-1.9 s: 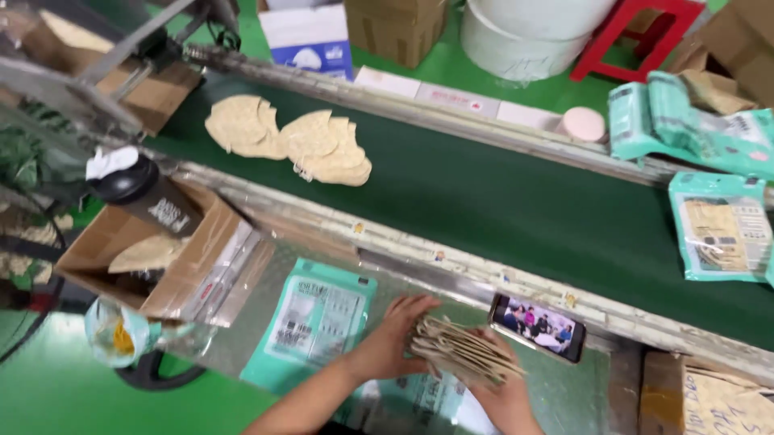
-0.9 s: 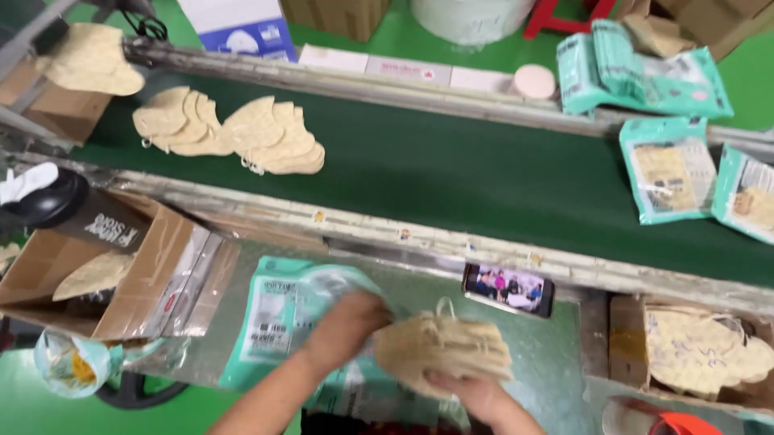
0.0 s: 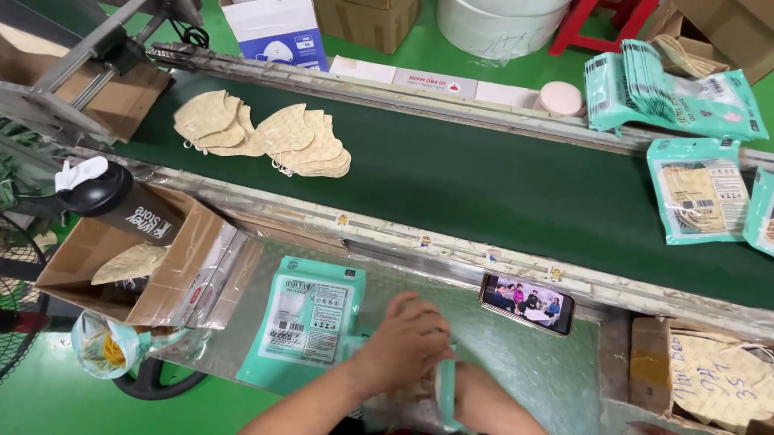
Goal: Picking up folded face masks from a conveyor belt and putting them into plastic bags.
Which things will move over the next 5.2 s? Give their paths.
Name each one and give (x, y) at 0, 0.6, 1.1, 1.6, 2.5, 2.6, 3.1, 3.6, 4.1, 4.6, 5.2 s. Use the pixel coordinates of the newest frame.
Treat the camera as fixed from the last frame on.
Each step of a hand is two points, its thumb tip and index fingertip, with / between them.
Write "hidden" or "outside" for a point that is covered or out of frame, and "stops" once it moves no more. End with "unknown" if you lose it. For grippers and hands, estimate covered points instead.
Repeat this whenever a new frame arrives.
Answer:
stack of beige folded masks: (414, 389) (411, 374) (713, 243) (713, 243) (713, 243) (713, 243) (713, 243) (713, 243) (713, 243) hidden hidden
stack of beige folded masks: (304, 141) (304, 141) (300, 144) (445, 350) (460, 363) (455, 342) (458, 338) (399, 375) (407, 375) (640, 211) (640, 211)
stack of beige folded masks: (218, 123) (218, 123) (218, 123) (218, 123) (218, 123) (218, 123) (218, 123) (218, 123) (218, 123) (274, 153) (449, 373)
teal plastic mask bag: (405, 381) (414, 368) (692, 235) stops
teal plastic mask bag: (305, 324) (305, 324) (305, 324) (305, 324) (321, 307) (349, 307) (396, 380) (399, 363) (408, 372) (638, 203) (638, 203)
left hand: (426, 339)/(433, 337) (432, 340)/(429, 333) (329, 180)/(306, 150) (428, 383)/(423, 302) (368, 302)/(362, 287) (390, 327)/(392, 313) (412, 341)/(408, 306) (419, 341)/(414, 340) (422, 349)/(413, 342) (344, 195)/(315, 148) (423, 332)/(446, 316)
right hand: (438, 394)/(429, 380) (452, 354)/(449, 346) (534, 352)/(521, 340) (455, 372)/(473, 331) (449, 367)/(456, 343) (449, 355)/(456, 343) (448, 364)/(448, 339) (434, 390)/(427, 369) (438, 358)/(438, 350) (537, 341)/(525, 329) (474, 349)/(479, 327)

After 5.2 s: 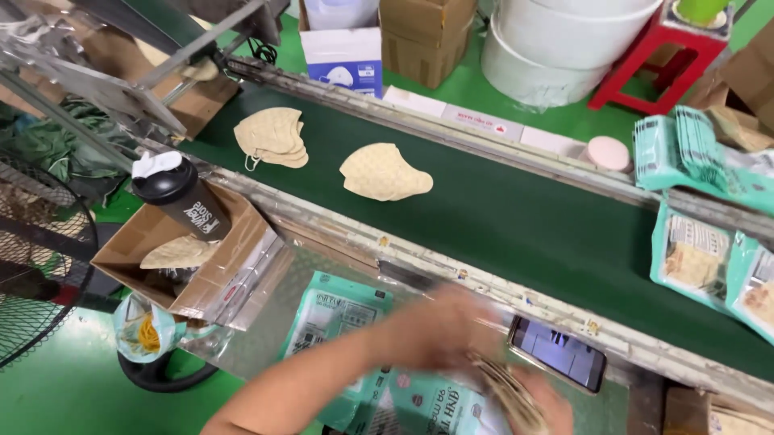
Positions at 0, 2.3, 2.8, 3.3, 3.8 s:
stack of beige folded masks: (508, 393) (465, 385) (490, 373) (440, 412) (421, 429)
teal plastic mask bag: (335, 326) (355, 327) (433, 375) (442, 392) (417, 426)
left hand: (456, 359)/(480, 347) (393, 346)/(406, 332) (436, 357)/(441, 337) (441, 362)/(438, 358) (447, 395)/(442, 386)
right hand: (500, 387)/(506, 365) (472, 416)/(472, 398) (452, 395)/(456, 367) (436, 391)/(427, 386) (451, 394)/(452, 372)

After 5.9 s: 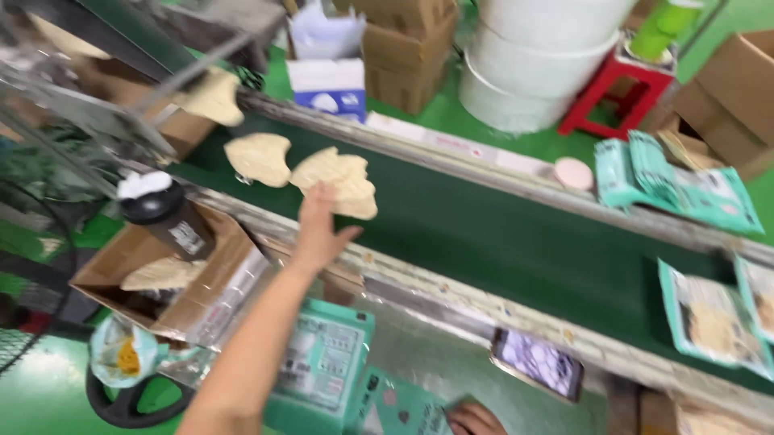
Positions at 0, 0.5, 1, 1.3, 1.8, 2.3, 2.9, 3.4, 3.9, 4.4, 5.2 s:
stack of beige folded masks: (336, 182) (410, 245) (448, 396) (454, 394) (443, 399) (448, 400) (450, 396) (463, 382) (471, 374) (422, 421) (423, 408)
teal plastic mask bag: (322, 360) (322, 360) (322, 360) (322, 360) (322, 360) (323, 351) (326, 336) (349, 334) (401, 354) (414, 397) (425, 398)
left hand: (356, 228)/(330, 185) (392, 286)/(403, 270) (419, 410)/(435, 358) (413, 389)/(425, 344) (410, 394)/(421, 356) (329, 310)/(325, 299) (333, 299)/(324, 292) (353, 318)/(355, 312) (421, 391)/(432, 372) (433, 368)/(435, 366) (430, 373)/(426, 363)
right hand: (451, 421)/(452, 411) (457, 372)/(484, 340) (452, 397)/(458, 366) (440, 418)/(465, 367) (432, 412)/(442, 364) (465, 380)/(450, 362) (449, 399)/(454, 367) (448, 390)/(451, 363) (432, 388)/(434, 362) (417, 416)/(406, 397) (446, 389)/(457, 390)

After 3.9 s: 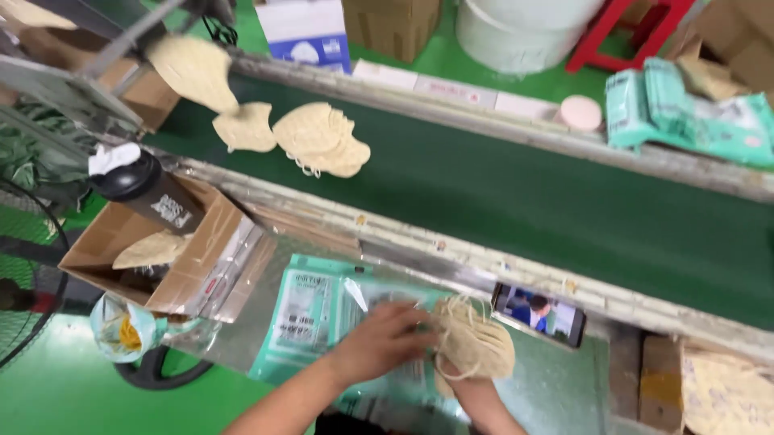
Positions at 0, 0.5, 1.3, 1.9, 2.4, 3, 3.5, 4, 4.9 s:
stack of beige folded masks: (473, 342) (430, 389) (431, 379) (673, 208) stops
stack of beige folded masks: (321, 139) (321, 139) (321, 139) (310, 136) (442, 327) (461, 350) (455, 358) (475, 333) (451, 330)
teal plastic mask bag: (389, 329) (413, 368) (429, 370) (678, 202) stops
teal plastic mask bag: (302, 317) (302, 317) (302, 317) (302, 317) (302, 317) (302, 317) (326, 311) (406, 303) (436, 352)
left hand: (420, 358)/(431, 340) (432, 336)/(434, 334) (428, 342)/(424, 332) (330, 169)/(311, 141) (418, 344)/(421, 294) (368, 300)/(374, 285) (337, 270)/(329, 259) (393, 356)/(410, 344) (400, 312)/(401, 310)
right hand: (435, 353)/(438, 328) (418, 380)/(408, 361) (448, 354)/(460, 355) (509, 345)/(503, 340) (448, 363)/(459, 315) (451, 364)/(455, 338) (451, 360)/(461, 328) (457, 348)/(452, 338) (443, 364)/(439, 353)

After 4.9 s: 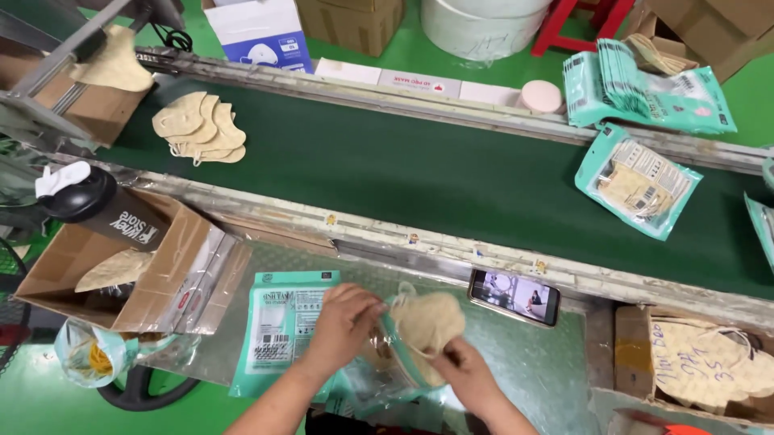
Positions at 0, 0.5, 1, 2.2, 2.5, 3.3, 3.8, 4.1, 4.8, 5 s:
stack of beige folded masks: (427, 326) (390, 377) (397, 370) (651, 200) stops
stack of beige folded masks: (200, 127) (200, 127) (200, 127) (283, 145) (350, 179) (425, 347) (436, 336) (455, 311) (413, 339) (389, 363)
teal plastic mask bag: (393, 359) (391, 366) (395, 366) (637, 189) stops
teal plastic mask bag: (282, 331) (282, 331) (282, 331) (282, 331) (282, 331) (282, 331) (298, 311) (351, 284) (367, 357) (384, 349)
left hand: (380, 310)/(381, 308) (408, 345)/(394, 340) (409, 340)/(405, 332) (332, 189)/(293, 132) (356, 205)/(355, 201) (407, 352)/(421, 318) (311, 264)/(300, 263) (382, 328)/(391, 317) (399, 309)/(398, 308) (405, 317)/(401, 312)
right hand: (429, 357)/(425, 347) (424, 357)/(428, 325) (422, 343)/(420, 331) (526, 322)/(519, 314) (468, 349)/(494, 320) (432, 354)/(452, 304) (438, 360)/(444, 321) (438, 336)/(434, 326) (423, 355)/(422, 360) (423, 360)/(412, 353)

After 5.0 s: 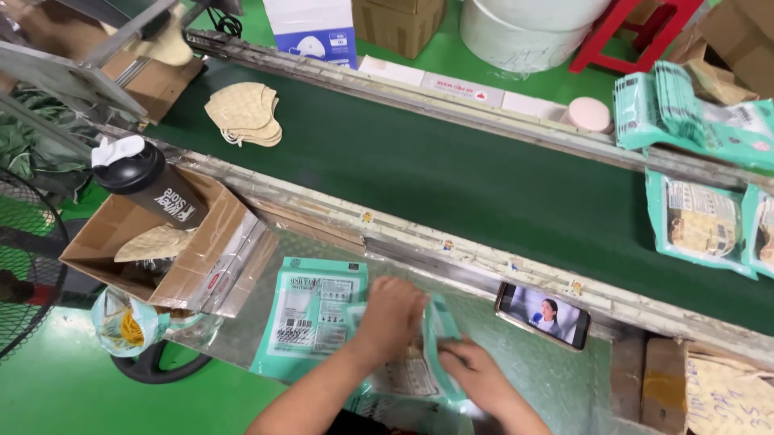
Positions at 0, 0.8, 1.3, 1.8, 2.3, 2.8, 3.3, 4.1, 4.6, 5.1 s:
stack of beige folded masks: (409, 369) (417, 362) outside outside outside outside outside hidden hidden hidden
stack of beige folded masks: (244, 114) (244, 114) (244, 114) (244, 114) (244, 114) (244, 114) (244, 114) (244, 114) (315, 160) (445, 360)
teal plastic mask bag: (409, 353) (420, 357) outside outside outside outside outside hidden hidden hidden
left hand: (429, 324)/(425, 319) (423, 326)/(421, 317) (471, 353)/(469, 328) (461, 344)/(460, 349) (454, 340)/(466, 334) (459, 360)/(460, 352) (457, 358)/(455, 356) (453, 343)/(450, 342) (345, 189)/(333, 162) (417, 367)/(445, 336)
right hand: (441, 370)/(430, 361) (455, 358)/(462, 357) (456, 351)/(452, 343) (449, 360)/(450, 357) (447, 359)/(449, 355) (448, 362)/(446, 352) (443, 369)/(444, 353) (440, 364)/(443, 354) (444, 353)/(443, 342) (461, 349)/(466, 319)

